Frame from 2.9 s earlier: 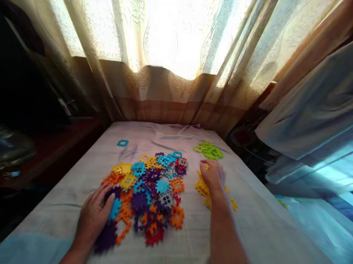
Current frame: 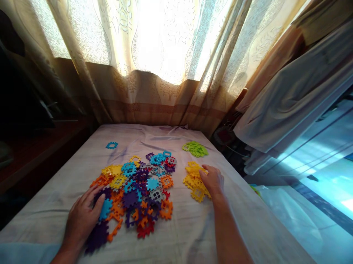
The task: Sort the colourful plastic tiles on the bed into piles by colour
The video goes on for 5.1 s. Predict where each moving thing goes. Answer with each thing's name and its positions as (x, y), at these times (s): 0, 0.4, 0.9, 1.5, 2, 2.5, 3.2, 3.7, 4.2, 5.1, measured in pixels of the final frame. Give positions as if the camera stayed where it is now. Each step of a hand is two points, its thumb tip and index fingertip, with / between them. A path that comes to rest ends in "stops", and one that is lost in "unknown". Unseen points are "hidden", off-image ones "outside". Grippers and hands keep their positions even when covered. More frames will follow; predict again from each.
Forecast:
yellow square frame tile: (134, 159) (134, 159) (134, 159) (134, 159) (134, 159) (134, 159) (134, 159) (132, 159) (180, 163) hidden
yellow window tile: (118, 182) (118, 182) (118, 182) (118, 182) (118, 182) (118, 182) (118, 182) (118, 182) (118, 182) (115, 188)
yellow lattice tile: hidden hidden hidden (132, 168) (134, 161) (184, 170) (185, 173) hidden hidden hidden
right hand: (202, 170)/(202, 166) (173, 169)/(169, 166) (127, 172)/(126, 164) (139, 166)/(138, 162) (140, 161)/(137, 159) (190, 170)/(188, 167) (138, 162)/(138, 159) (132, 163)/(136, 158) (180, 166)/(182, 162) (110, 198)/(119, 188)

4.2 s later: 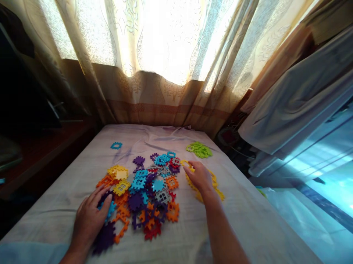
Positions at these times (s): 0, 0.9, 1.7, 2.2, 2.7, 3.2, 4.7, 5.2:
yellow window tile: (121, 187) (120, 188) (176, 170) (205, 176) hidden hidden hidden hidden
solid yellow tile: (121, 175) (121, 175) (121, 175) (121, 175) (121, 175) (119, 174) (205, 178) hidden
right hand: (185, 166)/(187, 162) (117, 198)/(125, 188) (178, 175)/(179, 169) (212, 174)/(210, 171) (168, 173)/(165, 171) (118, 180)/(124, 176) (155, 170)/(152, 169) (115, 179)/(120, 169)

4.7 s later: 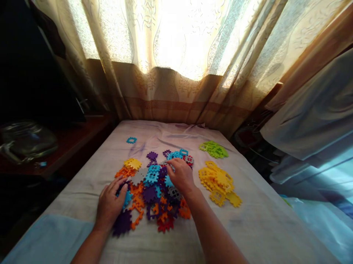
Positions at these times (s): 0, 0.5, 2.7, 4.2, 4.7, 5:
yellow square frame tile: (129, 163) (129, 163) (139, 156) hidden hidden hidden
solid yellow tile: hidden hidden (136, 166) (132, 162) (192, 167) (220, 180)
left hand: (126, 185)/(127, 180) (125, 185)/(127, 179) (140, 160)/(135, 156) (133, 169)/(129, 166) (192, 173)/(189, 162) (224, 190)/(220, 175)
right hand: (168, 166)/(165, 164) (131, 171)/(135, 162) (248, 185)/(241, 185) (243, 186)/(239, 186) (245, 186)/(238, 184) (245, 185)/(239, 184)

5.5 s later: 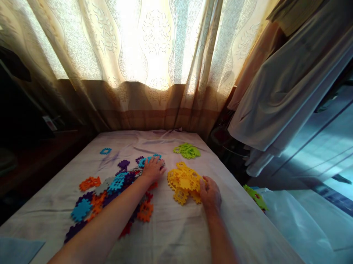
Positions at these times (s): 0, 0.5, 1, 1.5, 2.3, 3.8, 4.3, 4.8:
turquoise square frame tile: (105, 151) (105, 151) (105, 151) (105, 151) (105, 151) (105, 151) (106, 152) (114, 166)
pile of yellow tiles: (185, 183) (181, 181) (174, 171) (157, 156) (155, 151) stops
pile of mixed colour tiles: (120, 194) (119, 195) (115, 198) (115, 196) (117, 194) (125, 201) stops
left hand: (165, 169)/(165, 161) (153, 170)/(155, 165) (150, 192)/(151, 176) (149, 194)/(151, 180) (149, 196)/(151, 182) (140, 178)/(141, 169) (103, 157)/(108, 154) (116, 168)/(117, 166)
right hand: (202, 180)/(202, 177) (184, 189)/(192, 175) (172, 187)/(177, 167) (154, 165)/(159, 151) (173, 149)/(175, 146) (157, 178)/(154, 175) stops

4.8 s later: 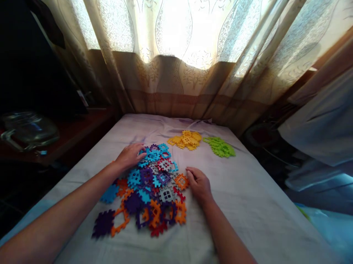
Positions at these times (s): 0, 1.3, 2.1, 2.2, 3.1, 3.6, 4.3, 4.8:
pile of mixed colour tiles: (149, 187) (147, 176) stops
purple square frame tile: hidden (172, 188) (203, 183) (202, 186) (201, 189) stops
solid purple tile: (103, 224) (132, 204) (131, 206) (131, 206) (160, 183) (207, 181) stops
left hand: (144, 153)/(144, 151) (126, 183)/(122, 172) (114, 183)/(117, 174) (113, 182)/(117, 174) (115, 181)/(117, 173) stops
right hand: (188, 171)/(184, 169) (188, 198)/(185, 187) (204, 186)/(202, 182) (201, 186)/(199, 180) (169, 183)/(166, 179) (216, 176)/(216, 173) (173, 187)/(171, 186) (156, 207)/(155, 199)

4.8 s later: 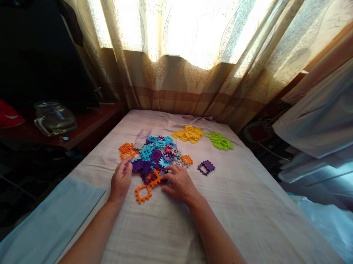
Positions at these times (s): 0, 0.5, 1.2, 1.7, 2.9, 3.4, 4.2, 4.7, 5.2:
purple plastic tile: (162, 175) (190, 160) (200, 163) (207, 165) hidden hidden hidden hidden hidden
purple lattice tile: hidden (168, 158) (168, 158) (166, 159) (204, 157) (206, 161) (206, 161) hidden hidden
purple plastic tile: hidden hidden hidden hidden (158, 166) (158, 166) (166, 165) (203, 157) hidden
right hand: (163, 186)/(163, 179) (196, 159)/(193, 161) (203, 161)/(200, 159) (163, 162)/(165, 159) (209, 156)/(208, 156) (183, 157)/(181, 156) (170, 162)/(169, 162) (208, 160)/(205, 158) (193, 160)/(189, 157)

